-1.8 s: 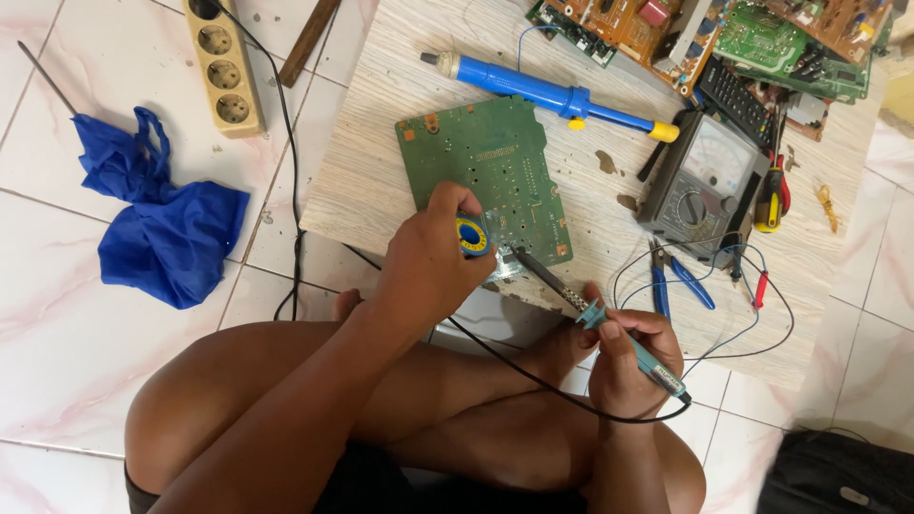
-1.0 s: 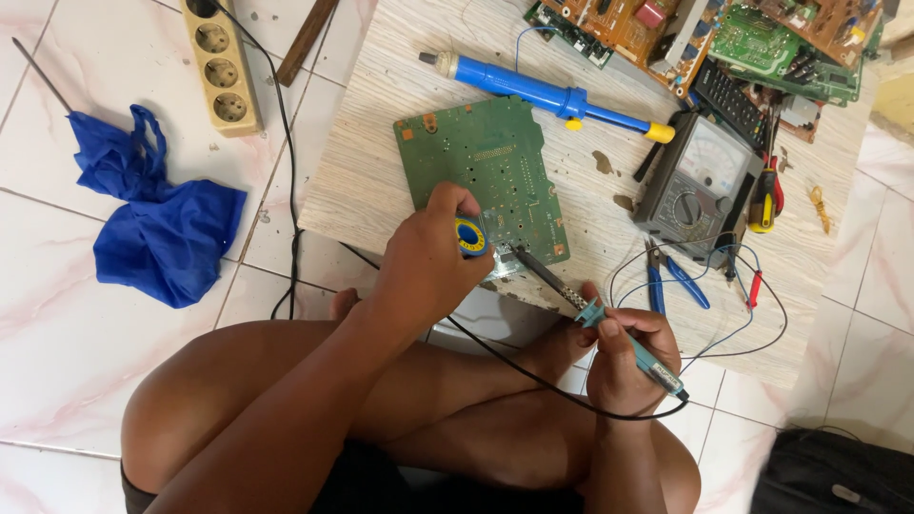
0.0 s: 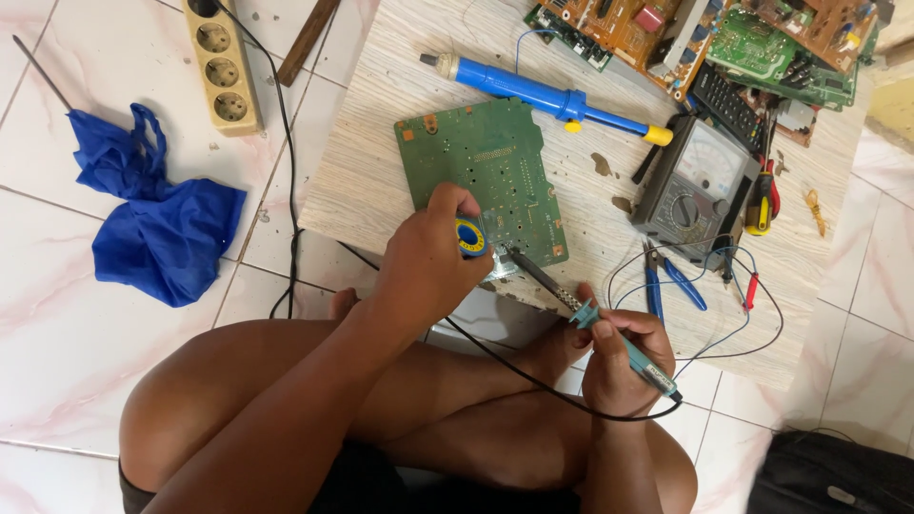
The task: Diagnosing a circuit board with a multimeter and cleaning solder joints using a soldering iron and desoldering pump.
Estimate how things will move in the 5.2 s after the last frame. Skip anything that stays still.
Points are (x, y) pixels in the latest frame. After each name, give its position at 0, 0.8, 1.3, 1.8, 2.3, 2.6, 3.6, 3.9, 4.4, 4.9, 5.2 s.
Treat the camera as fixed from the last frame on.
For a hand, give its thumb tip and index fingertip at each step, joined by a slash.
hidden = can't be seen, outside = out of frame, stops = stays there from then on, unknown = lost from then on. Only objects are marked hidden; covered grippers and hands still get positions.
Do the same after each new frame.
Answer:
teal soldering iron: (586, 316) (586, 317) (588, 316) (586, 313) (649, 315) (722, 368) (703, 333) (712, 340) (736, 407) (522, 339) (613, 391)
blue and yellow solder spool: (471, 238) (474, 243) (474, 245) (472, 238) (396, 176) (373, 168) (367, 239) stops
blue and yellow desoldering pump: (557, 101) (557, 101) (557, 101) (557, 101) (557, 101) (557, 101) (564, 84) (610, 69) outside outside outside
left hand: (480, 254)/(470, 213) (481, 259)/(473, 216) (482, 262)/(476, 218) (482, 253)/(473, 210) (411, 184)/(390, 131) (392, 169)/(366, 121) (551, 99)/(574, 75) (593, 82)/(630, 45) outside outside outside/(176, 492)
right hand: (603, 322)/(607, 320) (602, 322)/(608, 319) (606, 321)/(609, 318) (604, 320)/(610, 317) (674, 331)/(676, 326) (744, 385)/(737, 382) (727, 342)/(714, 351) (737, 347)/(726, 360) (770, 434)/(759, 418) (574, 351)/(577, 348) (639, 402)/(625, 426)

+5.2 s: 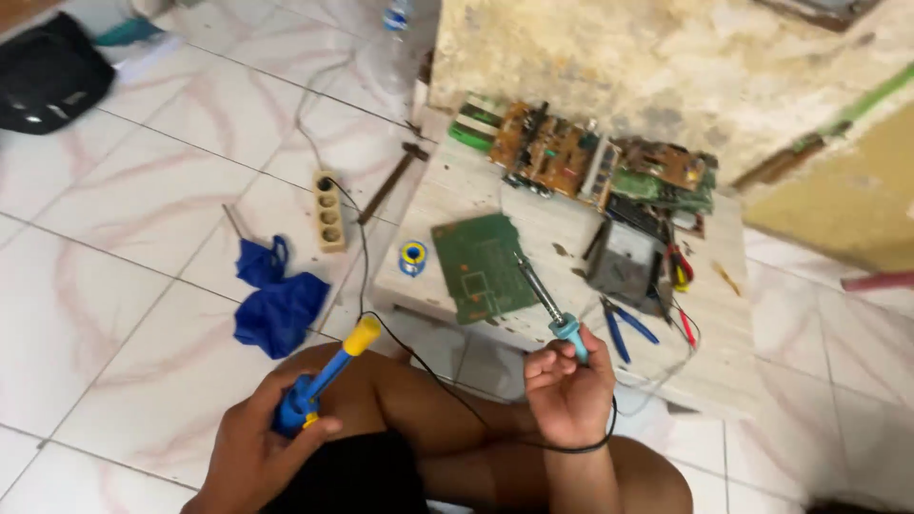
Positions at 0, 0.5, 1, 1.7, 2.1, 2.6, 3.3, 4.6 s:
teal soldering iron: (566, 328) (587, 352) (614, 362) (580, 382) (592, 406) (588, 374) (538, 343) (535, 346)
blue and yellow desoldering pump: (300, 403) (381, 455) (392, 464) (458, 473) (557, 476) (448, 241) (433, 229) (449, 240)
left hand: (334, 439)/(310, 383) (407, 501)/(394, 436) (402, 505)/(407, 437) outside/(458, 466) outside/(584, 438) (472, 243)/(473, 233) (446, 235)/(444, 214) (467, 251)/(458, 223)
right hand: (584, 335)/(578, 348) (614, 357)/(598, 353) (646, 365)/(629, 370) (626, 398)/(611, 387) (628, 429)/(609, 407) (599, 376)/(606, 372) (546, 351)/(552, 346) (545, 353)/(551, 350)

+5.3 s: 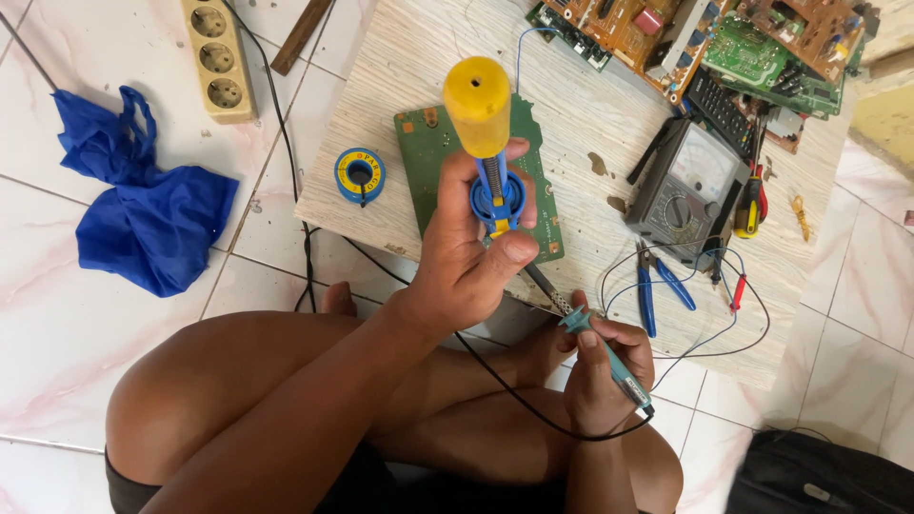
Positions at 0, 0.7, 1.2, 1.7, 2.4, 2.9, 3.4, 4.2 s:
teal soldering iron: (576, 320) (577, 320) (709, 355) (630, 339) (577, 334) (571, 333) stops
blue and yellow desoldering pump: (496, 193) (523, 203) (518, 346) (549, 395) (447, 174) (474, 189) (491, 196) (506, 205)
left hand: (535, 236)/(516, 146) (560, 248)/(540, 157) (535, 396)/(508, 348) (545, 420)/(545, 363) (462, 205)/(446, 141) (503, 221)/(485, 137) (524, 235)/(495, 149) (539, 247)/(510, 156)
right hand: (588, 336)/(597, 333) (590, 335)/(600, 333) (747, 381)/(731, 369) (671, 371)/(658, 353) (586, 347)/(597, 343) stops

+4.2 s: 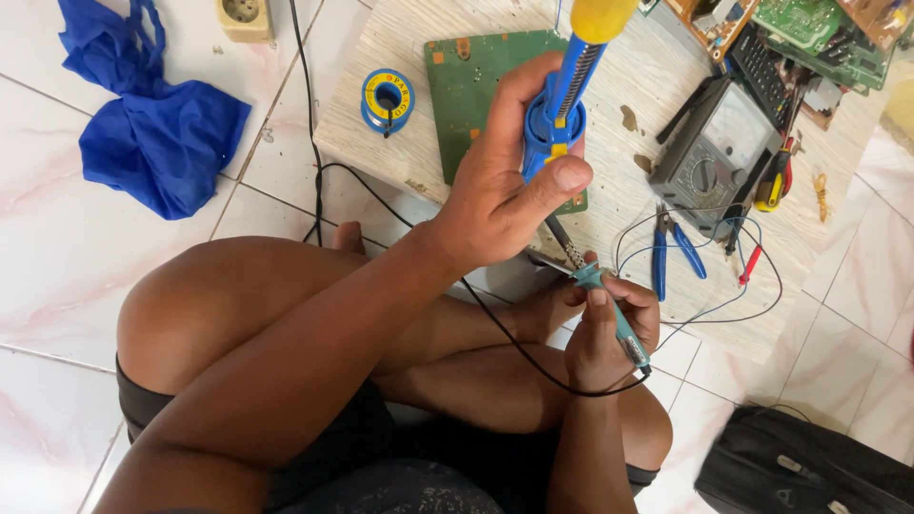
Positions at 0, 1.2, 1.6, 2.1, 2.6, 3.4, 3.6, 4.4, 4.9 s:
teal soldering iron: (587, 276) (661, 301) (695, 282) (587, 273) (577, 275) stops
blue and yellow desoldering pump: (556, 120) (545, 343) (523, 311) (477, 73) (501, 86) (524, 95) (523, 97) (528, 100) (530, 104)
left hand: (585, 169)/(567, 63) (536, 430)/(533, 321) (514, 367)/(505, 304) (503, 103)/(507, 31) (533, 123)/(527, 26) (550, 142)/(538, 38) (550, 144)/(540, 40) (555, 147)/(545, 43) (560, 153)/(549, 46)
right hand: (598, 293)/(608, 290) (712, 339)/(684, 313) (739, 348)/(705, 298) (595, 299)/(608, 287) (583, 298)/(594, 289) stops

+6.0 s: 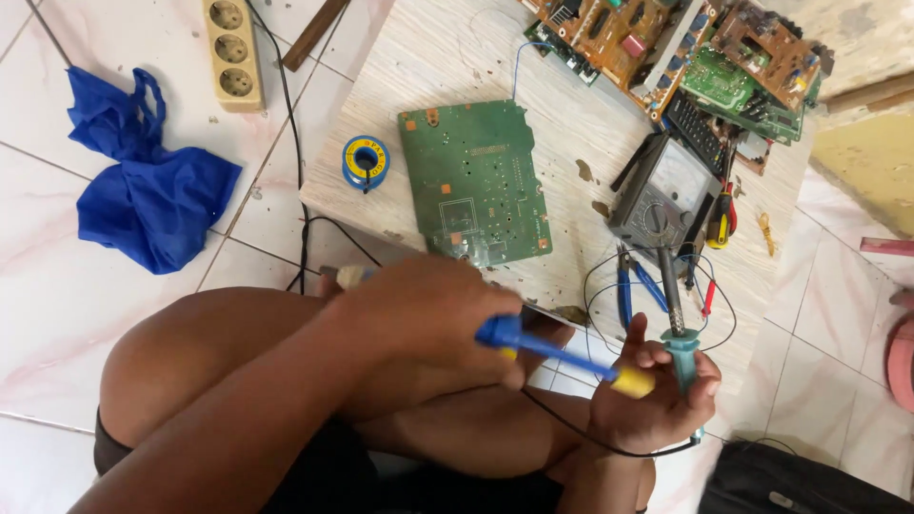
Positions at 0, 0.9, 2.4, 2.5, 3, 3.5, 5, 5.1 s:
teal soldering iron: (680, 341) (613, 319) (555, 310) stops
blue and yellow desoldering pump: (500, 333) (478, 176) (484, 170) (485, 169) (487, 172) (491, 175) (497, 178) (500, 188)
left hand: (513, 388)/(484, 338) (519, 205)/(507, 174) (509, 206)/(486, 125) (509, 207)/(485, 126) (511, 209)/(491, 127) (514, 212)/(495, 128) (520, 216)/(506, 134) (525, 228)/(510, 140)
right hand: (716, 383)/(691, 361) (627, 344)/(633, 336) (567, 331)/(568, 321) stops

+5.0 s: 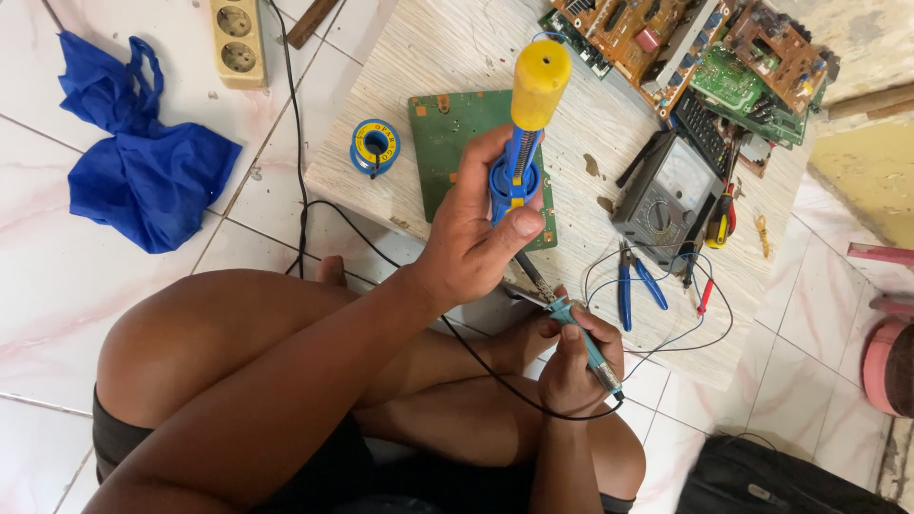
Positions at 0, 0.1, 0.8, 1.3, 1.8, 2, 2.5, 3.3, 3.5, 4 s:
teal soldering iron: (560, 310) (560, 311) (662, 341) (629, 318) (569, 310) (566, 309) (559, 311) stops
blue and yellow desoldering pump: (516, 177) (519, 187) (502, 361) (515, 356) (442, 137) (452, 138) (459, 143) (482, 159) (488, 165) (497, 169)
left hand: (538, 216)/(526, 132) (543, 228)/(530, 139) (501, 418)/(480, 356) (504, 407)/(508, 339) (465, 156)/(464, 96) (478, 161)/(467, 90) (489, 163)/(478, 99) (519, 189)/(503, 119) (525, 196)/(507, 123) (535, 202)/(516, 127)
right hand: (572, 330)/(574, 319) (572, 326)/(574, 317) (694, 374)/(681, 355) (654, 353)/(651, 336) (581, 329)/(590, 319) (575, 328)/(584, 319) (566, 329)/(576, 324) stops

